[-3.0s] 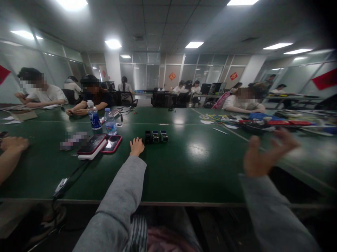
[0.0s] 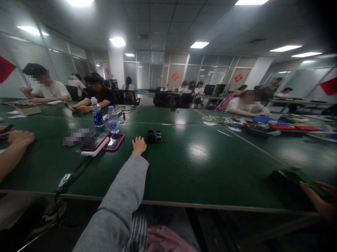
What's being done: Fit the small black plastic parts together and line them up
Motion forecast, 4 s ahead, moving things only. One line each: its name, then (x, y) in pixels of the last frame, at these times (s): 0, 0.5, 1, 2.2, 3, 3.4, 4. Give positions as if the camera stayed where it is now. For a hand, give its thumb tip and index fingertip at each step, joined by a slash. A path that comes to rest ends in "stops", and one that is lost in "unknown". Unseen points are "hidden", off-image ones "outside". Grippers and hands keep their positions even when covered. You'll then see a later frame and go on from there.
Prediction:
green circuit board module with small screen: hidden hidden (277, 174) (156, 150) stops
green circuit board module with small screen: (158, 136) (158, 136) (158, 136) (158, 136) (158, 136) (163, 136) (166, 137)
black plastic housing: (289, 185) (289, 185) (273, 184) (156, 155) stops
left hand: (144, 142)/(144, 138) (144, 142)/(144, 138) (144, 142)/(144, 138) (145, 142)/(146, 137) (150, 142)/(152, 134) stops

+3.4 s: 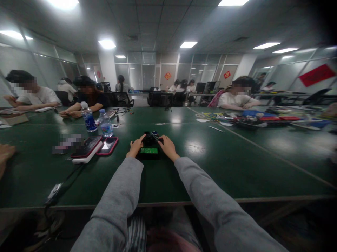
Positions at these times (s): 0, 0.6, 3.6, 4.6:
green circuit board module with small screen: (156, 137) (159, 137) (275, 173) (275, 173)
left hand: (142, 143)/(145, 135) (143, 144)/(145, 135) (142, 142)/(145, 135) (150, 143)/(150, 141)
right hand: (160, 142)/(160, 139) (160, 142)/(161, 136) (202, 139)/(202, 132) unknown

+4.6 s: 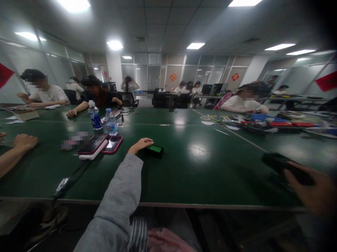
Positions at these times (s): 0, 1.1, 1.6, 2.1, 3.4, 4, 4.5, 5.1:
green circuit board module with small screen: (154, 148) (154, 147) (154, 147) (154, 147) (154, 141) (155, 139) stops
black plastic housing: (155, 153) (155, 151) (155, 151) (155, 151) (154, 145) (154, 143) stops
left hand: (154, 144)/(154, 141) (153, 142)/(153, 142) (154, 142)/(154, 143) (152, 151)/(154, 142) (159, 148)/(156, 137) (159, 146)/(155, 136) stops

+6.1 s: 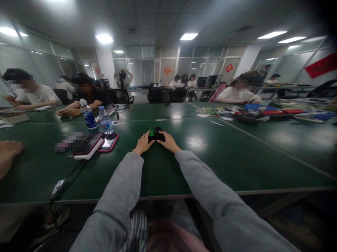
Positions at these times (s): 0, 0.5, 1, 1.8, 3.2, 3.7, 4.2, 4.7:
left hand: (154, 140)/(149, 131) (153, 141)/(148, 131) (152, 141)/(148, 131) (153, 141)/(148, 132) (152, 141)/(148, 132) (153, 142)/(148, 130) (146, 141)/(148, 130) (148, 139)/(141, 127)
right hand: (158, 141)/(160, 133) (158, 141)/(157, 132) (157, 141)/(157, 132) (166, 137)/(168, 132) (176, 134)/(176, 133) (161, 133)/(161, 126) (149, 142)/(151, 134) (154, 134)/(155, 133)

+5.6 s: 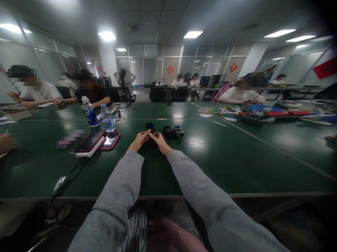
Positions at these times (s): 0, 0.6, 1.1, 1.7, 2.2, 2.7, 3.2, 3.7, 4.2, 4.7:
black plastic housing: (151, 129) (152, 132) (163, 125) (158, 131) stops
left hand: (150, 130)/(150, 132) (150, 131)/(150, 137) (149, 131)/(148, 131) (151, 134)/(149, 130) (151, 134)/(150, 130) (152, 138)/(152, 134) (149, 137)/(148, 133) stops
right hand: (150, 134)/(152, 132) (150, 137)/(153, 133) (160, 130)/(168, 122) (158, 136)/(161, 127) (157, 135)/(159, 129) (158, 134)/(157, 129) (156, 134)/(156, 131) (157, 134)/(156, 130) (158, 135)/(156, 129) (159, 136)/(156, 130)

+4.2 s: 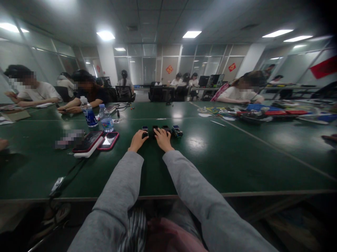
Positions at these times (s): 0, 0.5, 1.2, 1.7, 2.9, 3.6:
right hand: (157, 135)/(154, 130) (157, 136)/(154, 130) (157, 135)/(154, 131) (156, 135)/(154, 128) (174, 134)/(176, 129) (173, 134)/(174, 128)

